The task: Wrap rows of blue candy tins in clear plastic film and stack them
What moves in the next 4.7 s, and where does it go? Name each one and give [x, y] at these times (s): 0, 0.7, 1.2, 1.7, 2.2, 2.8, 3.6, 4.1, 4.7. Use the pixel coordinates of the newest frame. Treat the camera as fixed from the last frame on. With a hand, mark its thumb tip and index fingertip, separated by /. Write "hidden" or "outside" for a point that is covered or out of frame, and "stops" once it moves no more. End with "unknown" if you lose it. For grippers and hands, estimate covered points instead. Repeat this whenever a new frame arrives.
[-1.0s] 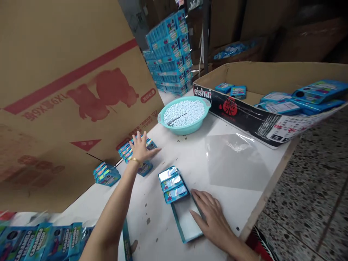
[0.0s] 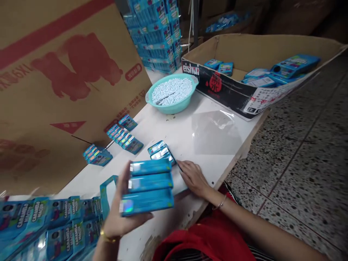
bunch of three blue candy tins: [147, 145] [173, 183] [173, 178] [167, 178] stops
clear plastic film sleeve: [215, 133] [215, 133] [215, 133] [211, 128] [211, 130] [210, 132] [210, 140] [223, 149] [209, 150]
right hand: [181, 172]/[175, 162] [182, 173]/[176, 165] [183, 178]/[176, 165] [203, 146]/[201, 134] [204, 140]/[200, 137] [206, 136]/[203, 142] [211, 149]/[203, 138] [221, 140]/[211, 138] [215, 167]/[204, 164]

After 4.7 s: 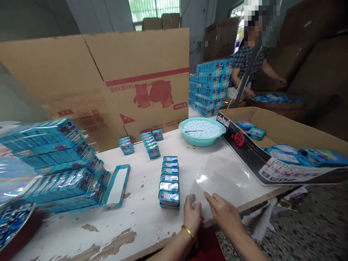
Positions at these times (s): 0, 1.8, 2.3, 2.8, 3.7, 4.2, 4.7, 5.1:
blue cardboard display tray: [171, 188] [178, 188] [166, 195] outside [162, 246] [153, 240] stops
bunch of three blue candy tins: [170, 165] [174, 166] [164, 171] [136, 222] [170, 216] [158, 215] stops
bunch of three blue candy tins: [169, 188] [178, 188] [162, 202] outside [150, 260] [147, 253] stops
clear plastic film sleeve: [215, 185] [208, 177] [203, 183] [184, 189] [194, 185] [186, 189] [183, 187] [182, 178]
right hand: [213, 199]/[205, 192] [190, 199]/[185, 200] [192, 199]/[181, 193] [176, 217]/[169, 209] [178, 196]/[175, 198] [189, 212]/[182, 205] [188, 208]/[188, 207] [182, 201]/[181, 204]

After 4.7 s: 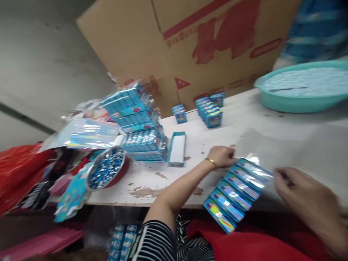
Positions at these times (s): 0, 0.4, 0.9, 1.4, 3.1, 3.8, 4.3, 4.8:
blue cardboard display tray: [239, 197] [239, 197] [239, 197] [239, 197] [204, 158] [225, 149] [225, 146] [236, 149]
bunch of three blue candy tins: [248, 181] [248, 181] [248, 181] [248, 181] [200, 142] [211, 139] [213, 135] [222, 139]
bunch of three blue candy tins: [226, 206] [226, 206] [226, 206] [226, 206] [206, 161] [239, 144] [240, 141] [251, 144]
clear plastic film sleeve: [264, 152] [268, 140] [256, 137] [246, 139] [203, 153] [227, 143] [227, 138] [236, 141]
left hand: [236, 161]/[230, 159] [233, 146]/[225, 151] [219, 156]/[216, 159] [211, 163]/[210, 165] [220, 165]/[212, 156] [245, 180]/[239, 159] [196, 133]/[198, 140] [212, 143]/[209, 143]
right hand: [276, 175]/[273, 173] [269, 166]/[265, 169] [257, 169]/[263, 172] [249, 179]/[249, 181] [222, 177]/[212, 166] [273, 148]/[266, 141] [262, 141]/[267, 152] [277, 144]/[284, 156]

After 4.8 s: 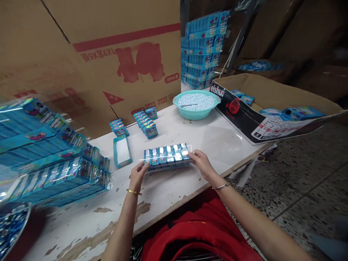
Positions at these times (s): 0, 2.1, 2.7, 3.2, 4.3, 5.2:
blue cardboard display tray: [167, 162] [4, 186] hidden hidden hidden hidden
bunch of three blue candy tins: [156, 157] outside hidden hidden hidden hidden
bunch of three blue candy tins: [178, 154] [25, 167] hidden hidden hidden hidden
clear plastic film sleeve: [167, 155] outside hidden hidden hidden hidden
blue cardboard display tray: [122, 151] [123, 163] [162, 150] [166, 151] [169, 147] [169, 147]
bunch of three blue candy tins: [150, 129] [150, 129] [148, 126] [149, 121] [168, 125] [168, 125]
bunch of three blue candy tins: [141, 119] [141, 119] [141, 119] [141, 119] [142, 119] [167, 153]
left hand: [149, 162]/[150, 161] [124, 160]/[122, 151] [152, 134]/[145, 121] [150, 129]/[141, 112] [144, 124]/[136, 108] [163, 161]/[165, 140]
right hand: [188, 152]/[194, 159] [136, 176]/[138, 177] [167, 171]/[165, 164] [167, 173]/[172, 167] [167, 167]/[173, 147] [178, 167]/[174, 162]

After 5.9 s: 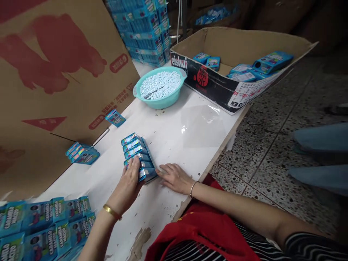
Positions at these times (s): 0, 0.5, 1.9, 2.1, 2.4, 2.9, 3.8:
clear plastic film sleeve: [202, 126] [202, 126] [202, 126] [200, 128] [198, 130] [192, 135] [197, 143]
left hand: [144, 178]/[140, 158] [153, 184]/[142, 159] unknown

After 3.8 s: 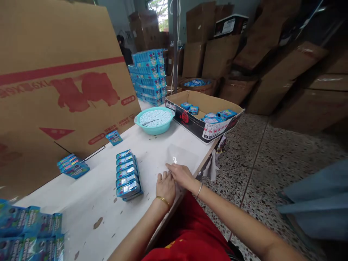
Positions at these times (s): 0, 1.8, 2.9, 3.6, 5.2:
blue cardboard display tray: [133, 178] [132, 221] [156, 208] [149, 215] [149, 215]
bunch of three blue candy tins: [126, 161] [126, 193] [156, 186] [153, 189] [153, 189]
bunch of three blue candy tins: [128, 183] [119, 243] [146, 224] [141, 226] [141, 226]
clear plastic film sleeve: [181, 162] [168, 168] [169, 160] [164, 161] [159, 160]
left hand: [172, 184]/[173, 180] [116, 214]/[120, 213] [144, 193]/[145, 190] [148, 172]/[146, 176] [140, 189]/[140, 194]
right hand: [172, 171]/[166, 165] [165, 192]/[158, 185] [167, 175]/[162, 175] [168, 169]/[167, 173] [166, 192]/[168, 195]

